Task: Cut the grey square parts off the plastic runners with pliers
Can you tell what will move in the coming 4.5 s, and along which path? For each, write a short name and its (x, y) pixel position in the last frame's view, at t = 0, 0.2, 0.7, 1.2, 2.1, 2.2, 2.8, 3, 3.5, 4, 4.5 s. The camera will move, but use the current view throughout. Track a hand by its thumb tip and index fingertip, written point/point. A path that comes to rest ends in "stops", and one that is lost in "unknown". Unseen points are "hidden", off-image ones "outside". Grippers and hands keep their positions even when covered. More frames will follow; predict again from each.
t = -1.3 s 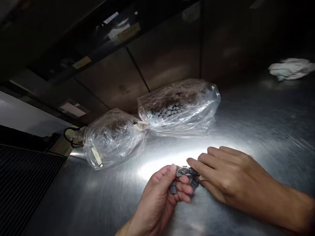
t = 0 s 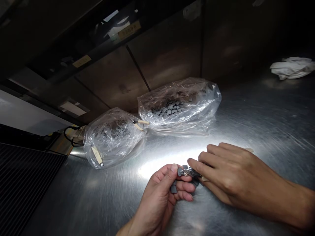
cutting pliers with cream handles: (195, 174) (195, 174) (195, 174) (194, 176) (199, 171) (199, 172) (211, 157) (211, 168) (205, 170) (207, 169) (208, 167)
handful of grey square parts: (177, 180) (177, 180) (177, 181) (176, 182) (176, 182) (176, 182) (173, 180) (172, 180) (174, 184) (183, 185) (183, 185)
left hand: (179, 164)/(182, 172) (181, 165)/(184, 173) (181, 163)/(181, 174) (182, 163)/(180, 175) (180, 163)/(179, 172) (180, 163)/(179, 172) (174, 166)/(182, 166) (172, 165)/(180, 169) (178, 168)/(183, 168) (188, 172)/(198, 188) (188, 173)/(192, 172)
right hand: (202, 168)/(198, 172) (201, 168)/(196, 171) (204, 165)/(196, 167) (206, 169)/(192, 166) (212, 161)/(201, 166) (211, 162)/(202, 168) (209, 161)/(201, 162) (212, 172)/(197, 174) (204, 177)/(192, 174) (192, 176)/(181, 165) (195, 170)/(184, 167)

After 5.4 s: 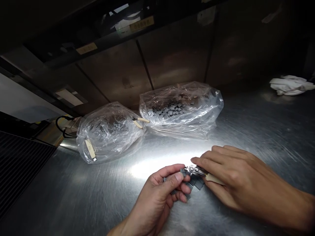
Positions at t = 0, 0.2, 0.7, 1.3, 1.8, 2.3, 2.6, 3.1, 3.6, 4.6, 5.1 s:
cutting pliers with cream handles: (203, 174) (203, 175) (203, 176) (203, 176) (206, 166) (204, 171) (202, 175) stops
left hand: (186, 174)/(186, 167) (187, 174)/(187, 167) (187, 174)/(187, 169) (188, 175)/(187, 170) (182, 172)/(183, 167) (182, 168)/(184, 166) (184, 171)/(184, 166) (184, 172)/(185, 168) (183, 170)/(185, 168) stops
right hand: (207, 172)/(192, 165) (208, 172)/(193, 167) (208, 173)/(193, 168) (208, 175)/(195, 173) (205, 165)/(197, 163) (207, 167)/(199, 169) (205, 170)/(194, 168) (207, 169)/(193, 166) (212, 170)/(193, 166) (206, 170)/(196, 167) (211, 169)/(195, 165)

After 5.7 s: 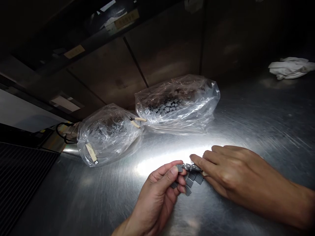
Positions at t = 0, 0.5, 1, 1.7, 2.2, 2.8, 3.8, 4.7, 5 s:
cutting pliers with cream handles: (200, 170) (199, 172) (199, 173) (199, 174) (199, 174) (202, 165) (204, 156) (210, 172) (209, 164)
right hand: (210, 163)/(194, 162) (202, 167)/(194, 167) (202, 169)/(195, 170) (202, 171)/(195, 171) (202, 170)/(196, 172) (203, 162)/(199, 165) (209, 153)/(194, 149) (209, 177)/(196, 177) (195, 168)/(189, 161)

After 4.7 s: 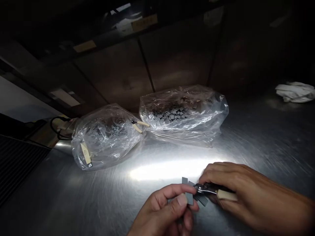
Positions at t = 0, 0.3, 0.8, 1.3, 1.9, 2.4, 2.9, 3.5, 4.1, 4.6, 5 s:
cutting pliers with cream handles: (216, 192) (218, 184) (214, 196) (213, 191) (211, 192) (211, 193) (211, 191) (211, 192) (212, 183) (211, 186) (211, 188)
handful of grey square parts: (182, 201) (182, 203) (187, 206) (184, 204) (185, 202) (185, 202) (185, 203) (186, 203) (181, 202) stops
right hand: (214, 197)/(201, 197) (202, 188)/(196, 178) (201, 197)/(192, 191) (214, 185)/(198, 182) (215, 185)/(198, 181) (213, 186)/(201, 185) (212, 185)/(201, 184) (214, 187)/(203, 189) (212, 179)/(204, 178) (212, 181)/(207, 184) (210, 182)/(203, 182)

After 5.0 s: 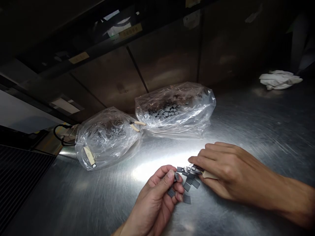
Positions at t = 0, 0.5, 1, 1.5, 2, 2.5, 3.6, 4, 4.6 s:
cutting pliers with cream handles: (201, 172) (200, 177) (199, 178) (197, 178) (196, 177) (197, 174) (196, 175) (197, 173) (195, 179)
left hand: (176, 170)/(175, 170) (178, 174)/(178, 167) (182, 176)/(181, 170) (183, 177)/(179, 171) (181, 176)/(178, 170) (180, 174)/(178, 169) stops
right hand: (200, 167)/(194, 168) (204, 172)/(200, 178) (202, 173)/(200, 179) (198, 172)/(193, 175) (199, 170)/(186, 168) (199, 170)/(187, 166) (205, 169)/(191, 168) (202, 169)/(190, 166) (198, 174)/(187, 172)

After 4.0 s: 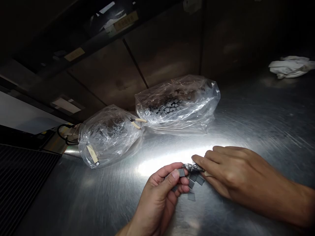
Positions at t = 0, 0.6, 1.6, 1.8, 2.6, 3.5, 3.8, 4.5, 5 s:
cutting pliers with cream handles: (201, 170) (199, 176) (204, 167) (203, 170) (203, 171) (203, 175) stops
left hand: (183, 170)/(182, 165) (182, 169)/(180, 166) (178, 167)/(178, 161) (176, 168)/(178, 162) (177, 168)/(177, 165) (181, 168)/(181, 166) (182, 169)/(182, 167) stops
right hand: (207, 166)/(194, 163) (202, 171)/(190, 169) (205, 165)/(196, 165) (204, 168)/(195, 164) (199, 168)/(191, 164) (202, 171)/(197, 172) (203, 173)/(197, 172) (203, 173)/(194, 170) (203, 173)/(192, 169)

